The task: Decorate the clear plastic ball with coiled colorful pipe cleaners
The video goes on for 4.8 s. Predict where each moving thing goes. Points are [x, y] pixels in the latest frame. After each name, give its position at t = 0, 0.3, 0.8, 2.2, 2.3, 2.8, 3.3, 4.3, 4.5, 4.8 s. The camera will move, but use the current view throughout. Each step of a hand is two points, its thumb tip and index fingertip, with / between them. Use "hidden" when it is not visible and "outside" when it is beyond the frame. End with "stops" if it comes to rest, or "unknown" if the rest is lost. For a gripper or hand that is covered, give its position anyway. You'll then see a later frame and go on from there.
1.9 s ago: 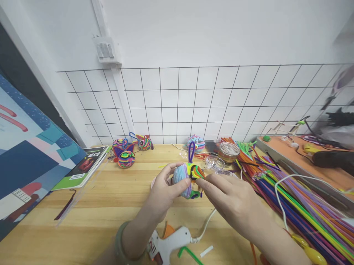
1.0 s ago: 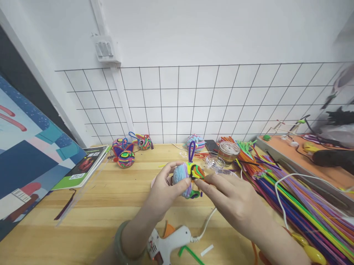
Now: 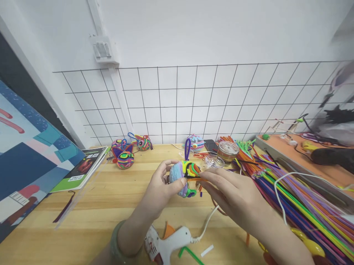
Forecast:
pipe-cleaner decorated ball with purple loop: [185, 179] [185, 177] [186, 178] [189, 177] [189, 176] [188, 176] [187, 178] [177, 184] [183, 185] [190, 185]
long orange pipe cleaner: [248, 237] [245, 238] [250, 241] hidden hidden [224, 191] [231, 199] [207, 220] [228, 226] [228, 209]
left hand: [187, 177]/[179, 165] [186, 176]/[178, 162] [188, 177]/[180, 164] [188, 176]/[180, 162] [188, 176]/[179, 161] [185, 179]/[176, 160] [181, 183]/[174, 160] [158, 182]/[169, 161] [167, 185]/[171, 163] [182, 190]/[179, 164]
right hand: [207, 182]/[200, 178] [211, 182]/[200, 183] [210, 183]/[198, 182] [213, 189]/[199, 179] [213, 191]/[199, 179] [212, 197]/[195, 181] [217, 193]/[199, 186] [240, 210]/[225, 206] [237, 229]/[217, 203] [216, 209]/[202, 202]

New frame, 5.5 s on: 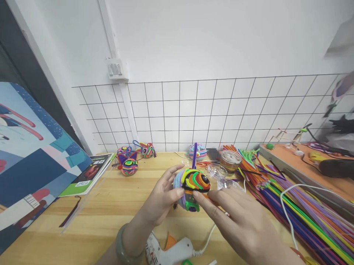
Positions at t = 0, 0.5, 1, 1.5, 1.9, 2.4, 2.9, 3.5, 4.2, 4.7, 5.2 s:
pipe-cleaner decorated ball with purple loop: [192, 189] [192, 189] [191, 189] [190, 189] [190, 190] [187, 186] [181, 178] [164, 166] [147, 159] [148, 160] [157, 164]
long orange pipe cleaner: [206, 195] [205, 191] [208, 192] [208, 192] [206, 192] [195, 186] [221, 202] [207, 181] [196, 135] [190, 150] [197, 176]
white hot glue gun: [168, 253] [168, 253] [168, 253] [168, 253] [168, 253] [168, 253] [168, 253] [168, 253] [156, 253] [185, 217] [217, 200]
left hand: [185, 190]/[184, 167] [188, 187]/[188, 170] [188, 185]/[187, 170] [184, 178]/[188, 171] [192, 180]/[189, 174] [187, 177]/[183, 170] [181, 178]/[176, 164] [157, 161]/[155, 153] [135, 154]/[143, 151] [136, 154]/[143, 152] [152, 159]/[150, 152]
right hand: [214, 213]/[195, 194] [215, 205]/[197, 190] [210, 203]/[194, 189] [210, 200]/[194, 188] [207, 200]/[192, 188] [207, 190]/[197, 185] [209, 195]/[201, 186] [225, 232]/[211, 229] outside/[165, 251] [182, 221]/[176, 222] [202, 207]/[197, 206]

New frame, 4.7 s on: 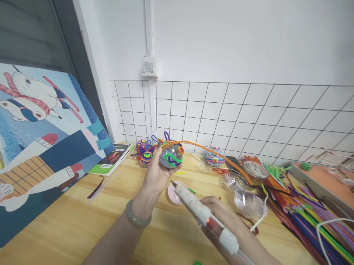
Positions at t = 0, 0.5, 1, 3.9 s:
pipe-cleaner decorated ball with purple loop: [171, 155] [180, 160] stops
long orange pipe cleaner: [216, 153] [222, 180] [200, 166] [225, 216]
white hot glue gun: [206, 217] [249, 207] [250, 199] [234, 212]
left hand: [162, 148]/[167, 147] [177, 155]/[174, 148] [179, 163]/[174, 146] [176, 160]/[172, 147]
right hand: [201, 220]/[195, 219] [229, 211]/[223, 209] [234, 210]/[235, 226] [221, 213]/[215, 214]

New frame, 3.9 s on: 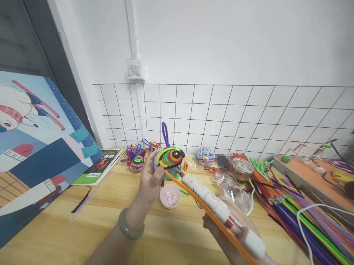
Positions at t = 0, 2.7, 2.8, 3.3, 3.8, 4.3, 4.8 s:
pipe-cleaner decorated ball with purple loop: [170, 163] [148, 151] [147, 151] [151, 153] [186, 174] [197, 184] [201, 188]
long orange pipe cleaner: [213, 217] [207, 147] [202, 142] [214, 156] [226, 194] [244, 208] [245, 205]
white hot glue gun: [221, 212] [215, 187] [209, 190] [165, 245] [178, 248] stops
left hand: [163, 164]/[160, 151] [138, 149]/[141, 143] [136, 148]/[140, 143] [145, 148]/[143, 142] [187, 173]/[179, 160] [196, 183]/[189, 167] [196, 183]/[191, 169]
right hand: [209, 214]/[204, 215] [203, 198]/[201, 198] [203, 198]/[201, 198] [180, 264]/[173, 246] [221, 243]/[211, 237] [223, 199]/[222, 210] [221, 193]/[222, 203]

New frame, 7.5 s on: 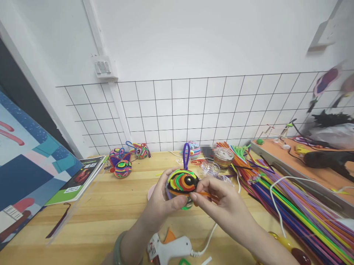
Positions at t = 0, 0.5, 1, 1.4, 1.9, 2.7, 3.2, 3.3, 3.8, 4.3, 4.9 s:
pipe-cleaner decorated ball with purple loop: [183, 189] [181, 189] [180, 190] [181, 190] [180, 189] [168, 184] [170, 185] [174, 187] [176, 189] stops
long orange pipe cleaner: [210, 196] [211, 198] [215, 200] [215, 200] [215, 199] [211, 196] [214, 201] [216, 204] [211, 199] [212, 200] [216, 202]
left hand: [185, 197]/[180, 171] [185, 193]/[178, 172] [185, 192]/[178, 171] [184, 192]/[178, 173] [183, 192]/[178, 172] [167, 186]/[162, 164] [168, 189]/[166, 166] [172, 193]/[169, 169] [176, 198]/[170, 170] [179, 197]/[172, 171] [181, 198]/[173, 172]
right hand: [192, 193]/[198, 199] [192, 196]/[192, 200] [196, 194]/[195, 201] [197, 194]/[195, 200] [196, 194]/[197, 200] [194, 197]/[195, 185] [197, 201]/[192, 201] [197, 198]/[192, 201] stops

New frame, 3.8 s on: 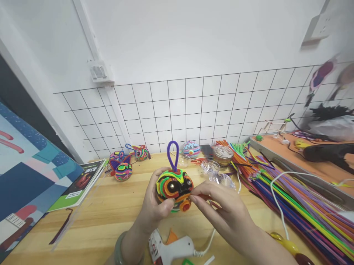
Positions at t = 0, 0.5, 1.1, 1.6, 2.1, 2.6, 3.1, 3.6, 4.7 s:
pipe-cleaner decorated ball with purple loop: [175, 190] [176, 190] [177, 189] [178, 191] [178, 191] [180, 192] [182, 191] [184, 191] [179, 186]
long orange pipe cleaner: [209, 199] [211, 199] [214, 201] [217, 200] [217, 201] [210, 194] [207, 190] [210, 179] [211, 188]
left hand: [175, 199]/[169, 171] [179, 198]/[171, 172] [180, 198]/[172, 173] [181, 197]/[171, 173] [181, 200]/[171, 174] [182, 195]/[174, 174] [182, 196]/[177, 172] [182, 194]/[180, 168] [180, 189]/[170, 165]
right hand: [195, 197]/[191, 200] [195, 196]/[192, 201] [196, 196]/[193, 200] [194, 193]/[196, 197] [195, 195]/[197, 204] [194, 191]/[197, 201] [195, 189]/[197, 197] [193, 184]/[191, 166] [198, 189]/[199, 204]

